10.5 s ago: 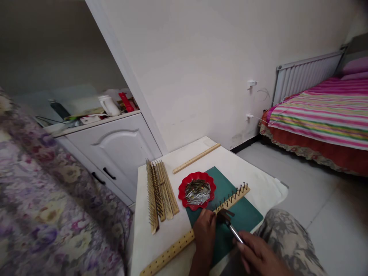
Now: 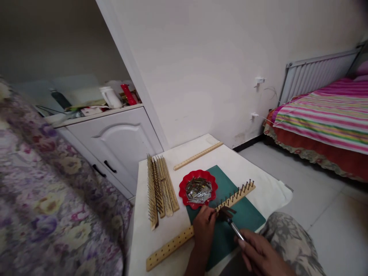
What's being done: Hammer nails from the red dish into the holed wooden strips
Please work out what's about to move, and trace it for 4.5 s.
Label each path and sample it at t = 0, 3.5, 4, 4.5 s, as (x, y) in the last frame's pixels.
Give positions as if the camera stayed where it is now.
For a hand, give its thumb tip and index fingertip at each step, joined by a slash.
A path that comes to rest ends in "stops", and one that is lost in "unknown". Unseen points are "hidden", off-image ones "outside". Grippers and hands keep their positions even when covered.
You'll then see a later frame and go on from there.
claw hammer with metal shaft: (232, 224) hidden hidden (225, 221)
left hand: (215, 213)/(218, 216) (205, 216)/(208, 218) (210, 212)/(212, 215) (210, 213)/(212, 218)

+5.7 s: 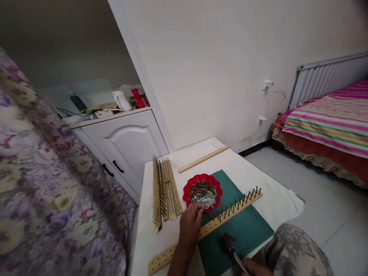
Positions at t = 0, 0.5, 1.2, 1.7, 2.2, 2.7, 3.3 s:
small metal nail: hidden hidden (210, 226) (212, 224) (215, 222) (217, 222) (220, 219)
left hand: (201, 209)/(204, 211) (199, 196)/(201, 196) (205, 228)/(209, 230) (206, 227)/(210, 231) (210, 224)/(214, 227) (212, 224)/(216, 226) (219, 222)/(221, 223)

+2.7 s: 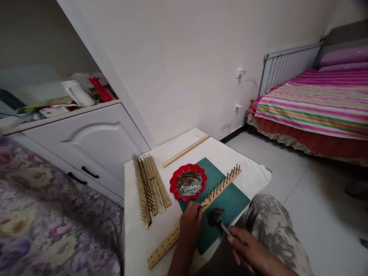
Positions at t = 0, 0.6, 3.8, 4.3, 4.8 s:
left hand: (199, 210)/(203, 210) (205, 206)/(207, 206) (187, 178)/(187, 179) (193, 202)/(194, 202) (199, 205)/(201, 206)

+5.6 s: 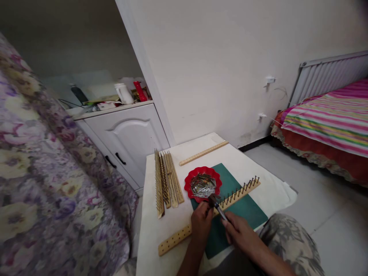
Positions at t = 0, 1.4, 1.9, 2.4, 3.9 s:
claw hammer with metal shaft: (219, 209) hidden hidden hidden (233, 233)
left hand: (211, 209)/(213, 213) (201, 177)/(203, 178) (201, 176)/(202, 178) (200, 188)/(202, 189) (213, 212)/(215, 215)

